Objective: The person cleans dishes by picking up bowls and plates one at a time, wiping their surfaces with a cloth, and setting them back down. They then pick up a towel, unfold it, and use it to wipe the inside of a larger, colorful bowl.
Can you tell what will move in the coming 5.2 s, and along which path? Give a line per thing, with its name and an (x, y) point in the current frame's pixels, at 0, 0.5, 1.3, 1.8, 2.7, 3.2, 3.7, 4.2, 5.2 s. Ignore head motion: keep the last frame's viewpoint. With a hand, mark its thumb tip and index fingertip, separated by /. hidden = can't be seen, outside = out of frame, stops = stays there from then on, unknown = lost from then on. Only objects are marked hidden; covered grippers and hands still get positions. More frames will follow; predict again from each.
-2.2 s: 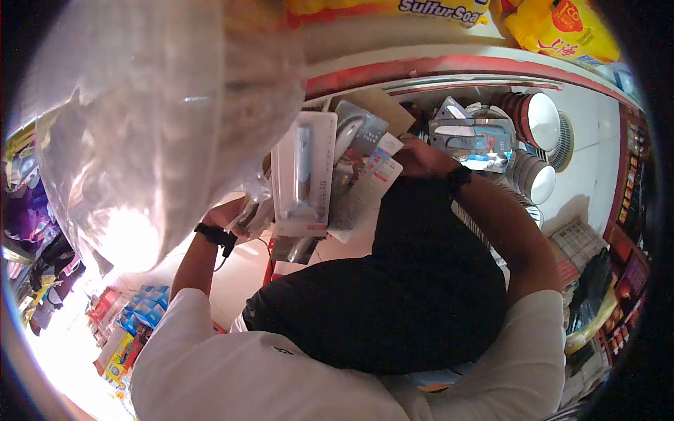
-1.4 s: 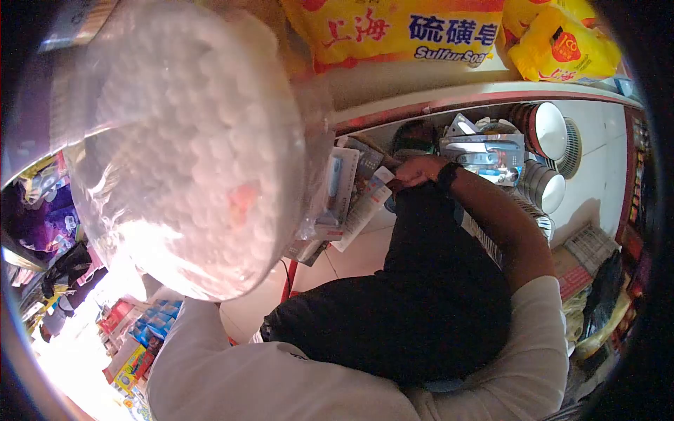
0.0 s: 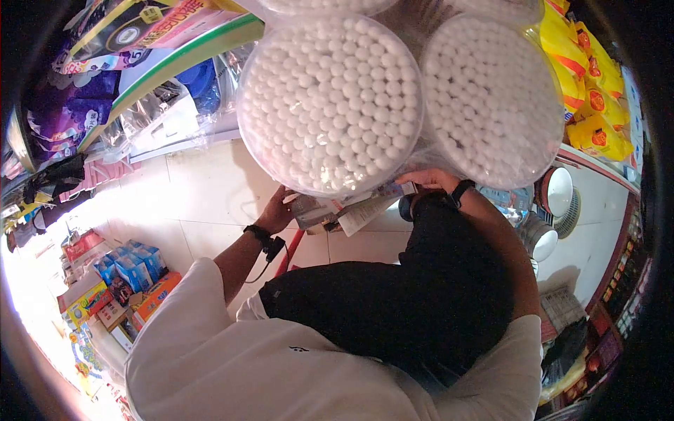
cardboard box of packaged utensils: (342, 208) (332, 207) (327, 201) (333, 199) (304, 195) hidden hidden hidden hidden
nested beige and blue plastic colanders: hidden hidden hidden hidden (525, 127) (525, 127) (546, 142) (594, 247) (514, 290)
left hand: (288, 189)/(303, 188) (272, 176)/(276, 162) (284, 216)/(285, 203) (291, 200)/(290, 184) (225, 220)/(222, 220) (302, 240)/(322, 227) (421, 363)/(426, 355) (460, 409)/(463, 405) (484, 318)/(493, 305)
right hand: (402, 175)/(401, 177) (377, 187)/(372, 187) (382, 174)/(381, 178) (393, 187)/(392, 189) (470, 175)/(457, 172) (524, 142)/(515, 151) (541, 156)/(529, 159) (586, 260)/(576, 250) (515, 293)/(515, 292)

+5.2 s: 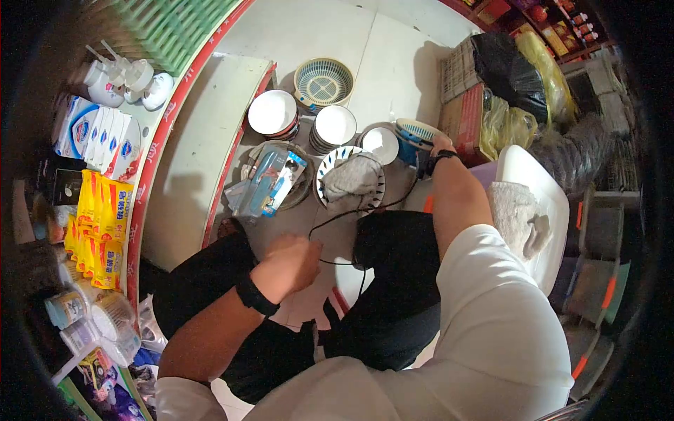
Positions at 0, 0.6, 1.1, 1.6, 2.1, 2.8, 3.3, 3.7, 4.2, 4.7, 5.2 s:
nested beige and blue plastic colanders: (419, 140) (409, 82) (341, 66) (325, 67) (322, 73) (311, 79) (324, 87) stops
white bowl with printed characters: hidden hidden hidden hidden hidden hidden hidden (151, 119) (151, 119) (151, 118) (155, 132)
left hand: (314, 268)/(310, 251) (325, 259)/(325, 251) (340, 253)/(339, 255) (337, 252)/(335, 252) (339, 256)/(339, 257) (327, 218)/(312, 219) (202, 170)/(202, 175) (154, 150)/(160, 151) (144, 125)/(155, 125) (149, 130)/(157, 123) (155, 146)/(166, 139)
right hand: (426, 138)/(426, 137) (415, 100)/(413, 101) (344, 78)/(337, 77) (326, 84)/(322, 84) (332, 87)/(337, 74) (314, 50)/(326, 66) (262, 241)/(263, 236) (268, 285)/(264, 273) (275, 282)/(273, 267) (278, 280)/(277, 264) (269, 283)/(269, 264)

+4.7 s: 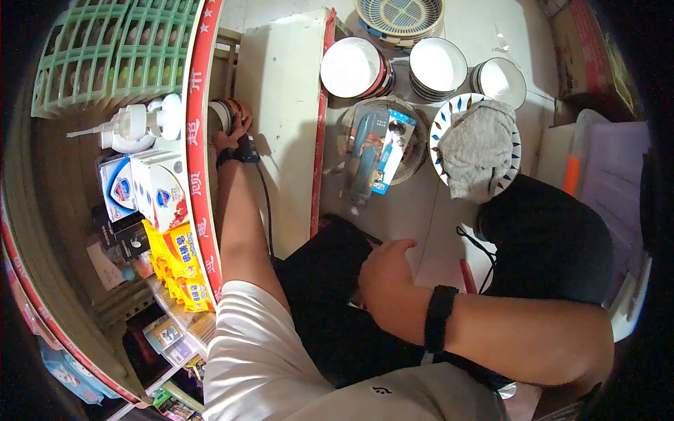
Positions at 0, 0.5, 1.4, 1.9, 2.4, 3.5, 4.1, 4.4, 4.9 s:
white bowl with printed characters: (219, 116) (225, 131) (268, 179) (358, 254) (396, 235) (403, 229) (386, 246) (335, 339) (292, 366)
stack of dark-rimmed orange and black bowls: (237, 114) (241, 123) (288, 153) (384, 244) (419, 223) hidden (402, 236) stops
left hand: (222, 128)/(229, 117) (230, 145)/(241, 132) (286, 201)/(284, 170) (362, 267)/(361, 238) (391, 246)/(391, 232) (393, 234)/(372, 226) (338, 245)/(361, 227) (237, 341)/(284, 291) (274, 417)/(249, 317)
right hand: (384, 291)/(386, 267) (374, 296)/(376, 270) (367, 215)/(365, 202) (367, 222)/(382, 208) (413, 201)/(400, 211) (410, 204)/(421, 205) (396, 215)/(401, 219) (341, 330)/(335, 311) (336, 359)/(331, 343)

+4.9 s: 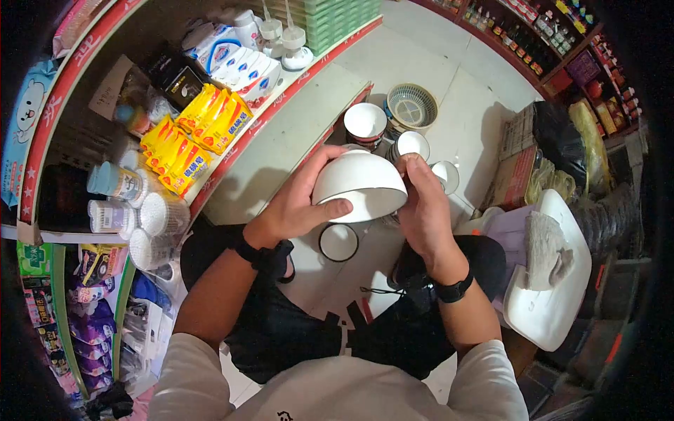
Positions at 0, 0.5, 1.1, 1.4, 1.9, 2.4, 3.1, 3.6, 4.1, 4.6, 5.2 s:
white bowl with printed characters: (359, 186) (375, 242) (346, 168) (334, 150) (338, 131) (352, 138) (357, 146) (350, 153) (356, 141) (365, 140) (364, 132)
gray wiping cloth: (417, 197) (417, 197) (411, 200) (436, 169) (459, 111) (360, 137) (370, 134) (366, 125) (379, 123) (379, 137) (374, 134)
left hand: (352, 204)/(347, 150) (353, 253)/(378, 219) (342, 174)/(323, 150) (328, 142)/(316, 139) (320, 115)/(323, 124) (317, 114)/(333, 111) (349, 138)/(336, 120) (352, 156)/(350, 112) (342, 165)/(341, 114) (349, 158)/(343, 112) (352, 154)/(340, 119)
right hand: (414, 157)/(399, 165) (432, 170)/(433, 154) (421, 191)/(421, 182) (458, 138)/(457, 136) (509, 105)/(486, 84) (377, 142)/(373, 122) (367, 146)/(371, 136) (362, 141)/(364, 126) (371, 141)/(373, 126) (368, 144)/(370, 133) (368, 140)/(369, 135)

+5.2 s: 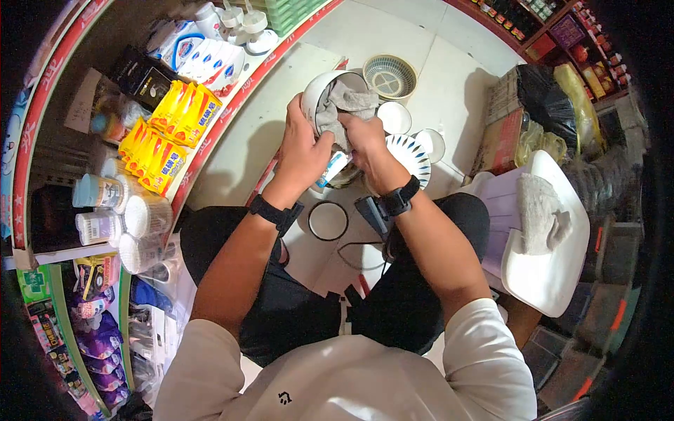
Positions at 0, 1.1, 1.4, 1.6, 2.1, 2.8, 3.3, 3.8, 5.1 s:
white bowl with printed characters: (335, 105) (337, 111) (336, 110) (337, 113) (342, 121) (356, 146) (346, 133) (331, 164) (354, 176)
gray wiping cloth: (348, 106) (364, 79) (367, 73) (368, 74) (371, 81) (370, 93) (372, 88) (328, 132) (335, 151)
left hand: (324, 129)/(307, 94) (319, 136)/(309, 79) (334, 127)/(306, 72) (335, 128)/(314, 77) (345, 136)/(318, 88) (361, 156)/(324, 125) (359, 155)/(315, 113) (322, 158)/(317, 129) (336, 183)/(327, 172)
right hand: (341, 113)/(342, 108) (345, 100)/(356, 78) (352, 90)/(361, 70) (354, 89)/(362, 70) (356, 98)/(367, 77) (365, 104)/(365, 86) (359, 100)/(365, 81) (349, 139)/(336, 120) (351, 152)/(346, 137)

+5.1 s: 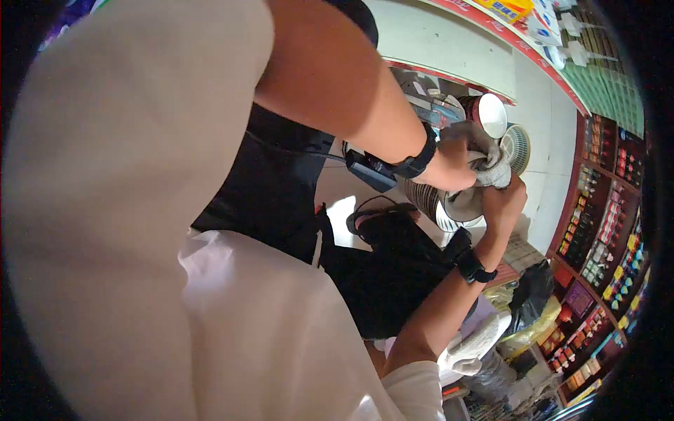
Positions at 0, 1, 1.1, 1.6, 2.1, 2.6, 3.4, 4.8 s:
white bowl with printed characters: (470, 189) (458, 193) (459, 191) (501, 169) hidden hidden (541, 182) (525, 159)
gray wiping cloth: (481, 158) (471, 153) (471, 154) (524, 166) hidden hidden (540, 186) (536, 176)
left hand: (464, 179)/(458, 155) (459, 177)/(452, 145) (462, 184)/(458, 147) (515, 170)/(521, 128) (319, 413)/outside (551, 358)/(575, 346) (541, 198)/(571, 170) (515, 404)/(530, 397)
right hand: (490, 179)/(498, 165) (483, 171)/(487, 155) (486, 174)/(488, 158) (522, 179)/(528, 174) (539, 194)/(541, 193) (536, 193)/(541, 189) (537, 190)/(546, 184) (534, 178)/(541, 171)

